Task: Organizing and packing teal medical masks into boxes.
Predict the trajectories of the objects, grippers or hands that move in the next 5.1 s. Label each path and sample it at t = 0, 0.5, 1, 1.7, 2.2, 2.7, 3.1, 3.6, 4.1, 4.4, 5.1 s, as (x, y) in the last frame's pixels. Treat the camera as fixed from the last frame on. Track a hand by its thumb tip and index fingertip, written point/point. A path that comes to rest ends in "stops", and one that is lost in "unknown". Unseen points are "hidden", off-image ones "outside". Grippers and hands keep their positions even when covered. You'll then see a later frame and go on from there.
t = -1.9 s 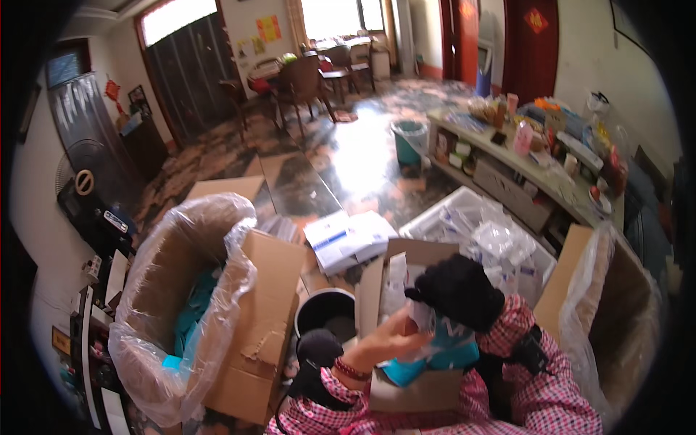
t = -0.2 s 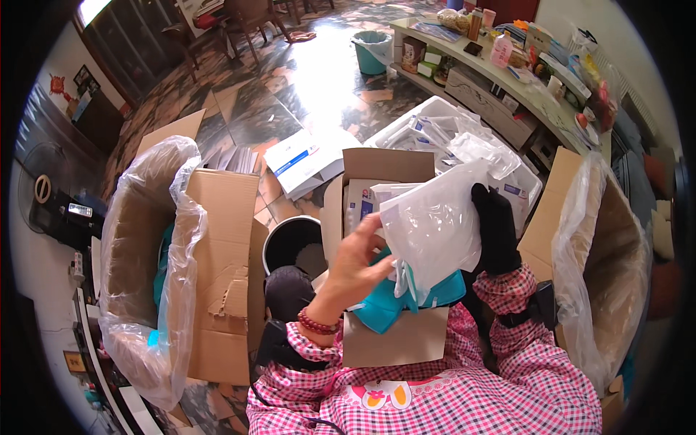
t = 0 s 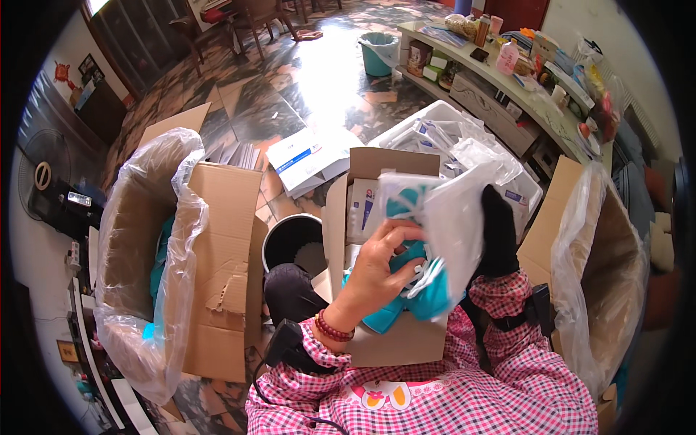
bunch of teal masks with white straps: (419, 252) (428, 256) (417, 272) (370, 238) (306, 229) (268, 269) (294, 279) (309, 266) (352, 239) (271, 275) (316, 246)
white plastic mask wrapper: (448, 234) (463, 229) (448, 248) (473, 173) stops
left hand: (411, 260)/(419, 230) (402, 235)/(393, 207) (409, 243)/(403, 221) (343, 214)/(349, 212) (297, 222)/(311, 207) (282, 254)/(292, 247) (299, 269)/(313, 261) (306, 264)/(320, 255) (331, 245)/(341, 245) (295, 254)/(309, 248) (335, 240)/(347, 227)
right hand: (488, 192)/(467, 183) (498, 188)/(473, 179) (475, 200)/(463, 197) (525, 188)/(526, 180) (456, 263)/(460, 244) (428, 266)/(423, 252) (392, 293)/(400, 287) (444, 221)/(437, 186) (364, 248)/(362, 237) (414, 198)/(423, 193) (336, 267)/(334, 247)

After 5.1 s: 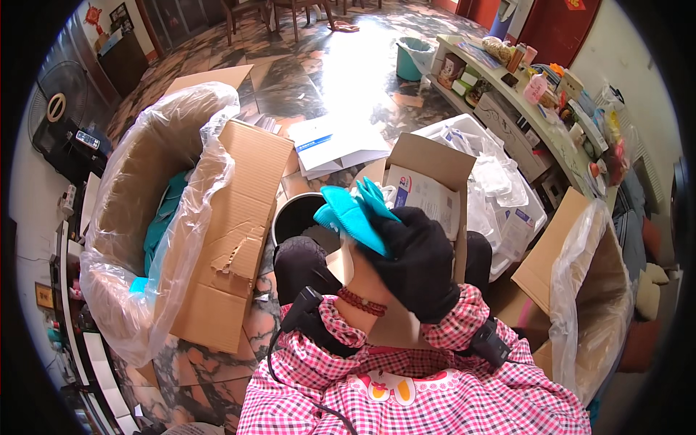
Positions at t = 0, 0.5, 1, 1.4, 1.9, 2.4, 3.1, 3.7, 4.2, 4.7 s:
bunch of teal masks with white straps: (357, 215) (423, 231) (415, 252) (436, 233) (459, 222) (489, 196) (456, 226) (503, 226) (514, 215) (515, 223)
left hand: (371, 215)/(385, 205) (402, 234)/(389, 192) (411, 260)/(402, 213) (415, 269)/(415, 215) (404, 238)/(407, 228) (384, 242)/(383, 215) (427, 226)/(433, 212) (351, 207)/(360, 212) (430, 247)/(432, 200) (466, 251)/(472, 228)
right hand: (381, 236)/(385, 216) (442, 231)/(443, 221) (426, 262)/(429, 216) (451, 242)/(454, 190) (470, 218)/(466, 199) (499, 192)/(492, 173) (472, 231)/(454, 209) (514, 223)/(503, 211) (530, 211)/(512, 201) (528, 217)/(511, 211)

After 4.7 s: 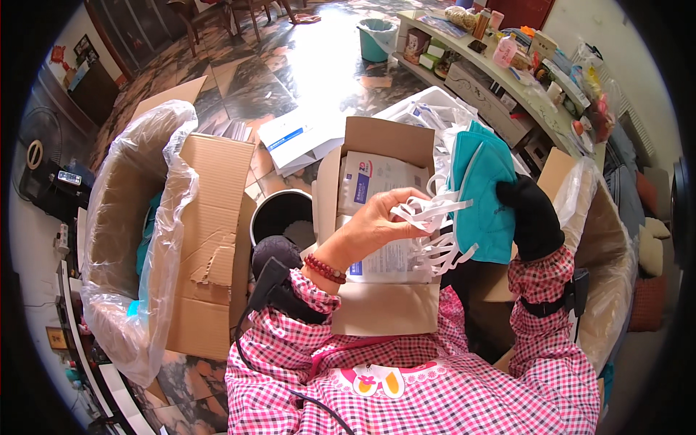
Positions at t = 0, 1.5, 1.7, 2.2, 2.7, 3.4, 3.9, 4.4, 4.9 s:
bunch of teal masks with white straps: (482, 194) (495, 189) (484, 188) (501, 175) (485, 176) (493, 163) (492, 164) (494, 164) (491, 262)
left hand: (429, 232)/(434, 205) (373, 240)/(375, 251) (379, 229)/(392, 236) (387, 250)/(390, 271) (395, 245)/(408, 249) (400, 244)/(413, 259) (396, 252)/(415, 266) (371, 264)/(377, 283) (351, 259)/(352, 254)
right hand: (497, 185)/(478, 181) (513, 174)/(501, 169) (502, 173)/(492, 170) (523, 163)/(511, 160) (507, 161)/(496, 154) (517, 145)/(507, 144) (512, 146)/(507, 145) (514, 145)/(510, 146) (461, 267)/(442, 222)

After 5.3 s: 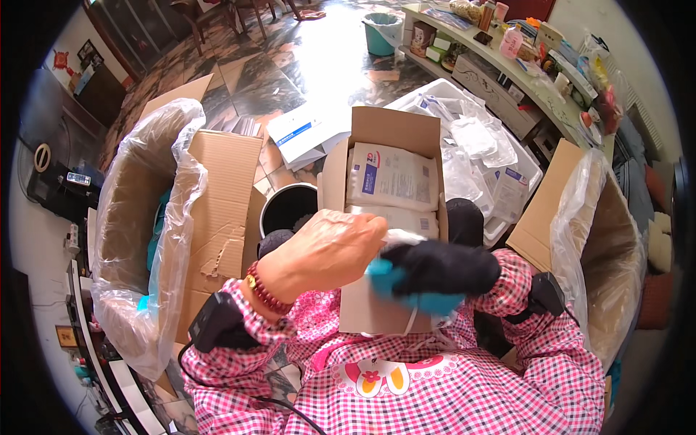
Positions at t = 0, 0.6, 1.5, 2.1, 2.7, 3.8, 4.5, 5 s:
bunch of teal masks with white straps: (413, 289) (458, 271) (389, 314) (390, 322) (443, 312) (466, 381) (465, 367) (475, 352)
left hand: (374, 241)/(365, 236) (406, 272)/(423, 277) (372, 297)/(388, 268) (383, 306)/(392, 268) (417, 310)/(425, 287) (366, 387)/(354, 384) (388, 369)/(379, 354) (375, 355)/(374, 355)
right hand: (397, 294)/(380, 271) (453, 300)/(425, 253) (378, 326)/(367, 292) (390, 353)/(367, 322) (461, 336)/(429, 311) (461, 392)/(444, 382) (451, 375)/(430, 366) (455, 360)/(435, 346)

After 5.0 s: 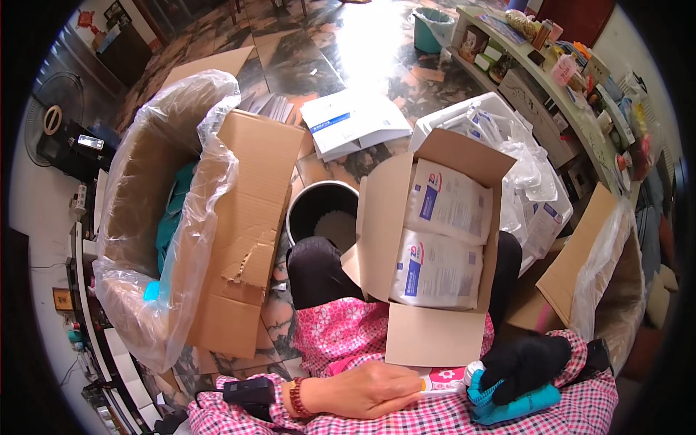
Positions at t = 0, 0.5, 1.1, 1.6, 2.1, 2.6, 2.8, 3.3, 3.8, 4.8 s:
bunch of teal masks with white straps: (506, 402) (490, 387) (535, 331) (514, 326) (499, 319) (494, 263) (488, 252) (490, 228) (520, 230) (452, 338)
left hand: (417, 397)/(413, 394) (434, 384)/(433, 374) (276, 257)/(292, 263) (287, 223)/(305, 207) (307, 198)/(305, 192) (368, 245)/(338, 221) (353, 255)/(332, 229) (480, 297)/(484, 285) (409, 308)/(411, 317) (436, 316)/(432, 313)
right hand: (487, 407)/(471, 391) (477, 399)/(459, 378) (526, 328)/(506, 328) (525, 284)/(501, 280) (519, 284)/(504, 268) (530, 223)/(496, 233) (523, 218)/(494, 227) (535, 206)/(514, 174) (526, 202)/(523, 191) (450, 337)/(448, 332)

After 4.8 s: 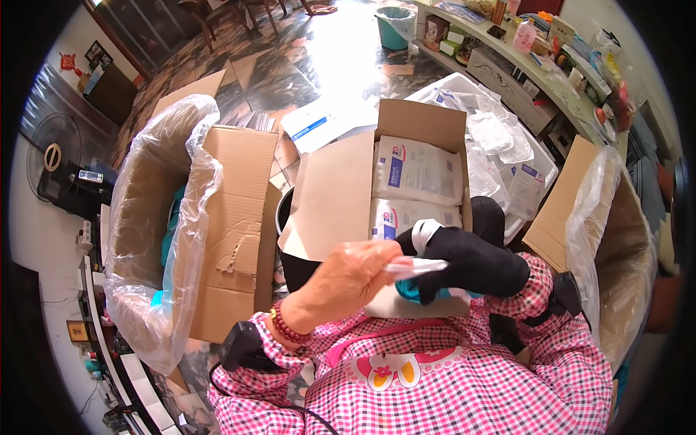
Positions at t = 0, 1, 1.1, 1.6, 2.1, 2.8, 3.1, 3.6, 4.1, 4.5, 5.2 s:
bunch of teal masks with white straps: (419, 287) (438, 353) (430, 354) (421, 378) (534, 286) (427, 216) (418, 230) (416, 246) (417, 245) (434, 220) (424, 189)
left hand: (397, 266)/(394, 264) (389, 384)/(367, 376) (398, 367)/(386, 365) (398, 362)/(391, 345) (244, 271)/(249, 282) (292, 205)/(287, 201) (331, 183)/(323, 181) (399, 207)/(397, 189) (387, 207)/(386, 201) (374, 238)/(374, 233) (285, 211)/(283, 209)
right hand: (415, 285)/(414, 282) (420, 385)/(429, 384) (420, 381)/(429, 380) (451, 371)/(448, 349) (553, 250)/(533, 264) (441, 184)/(419, 180) (442, 185)/(424, 199) (420, 196)/(412, 222) (411, 204)/(404, 228) (431, 194)/(425, 197) (464, 137)/(456, 162)

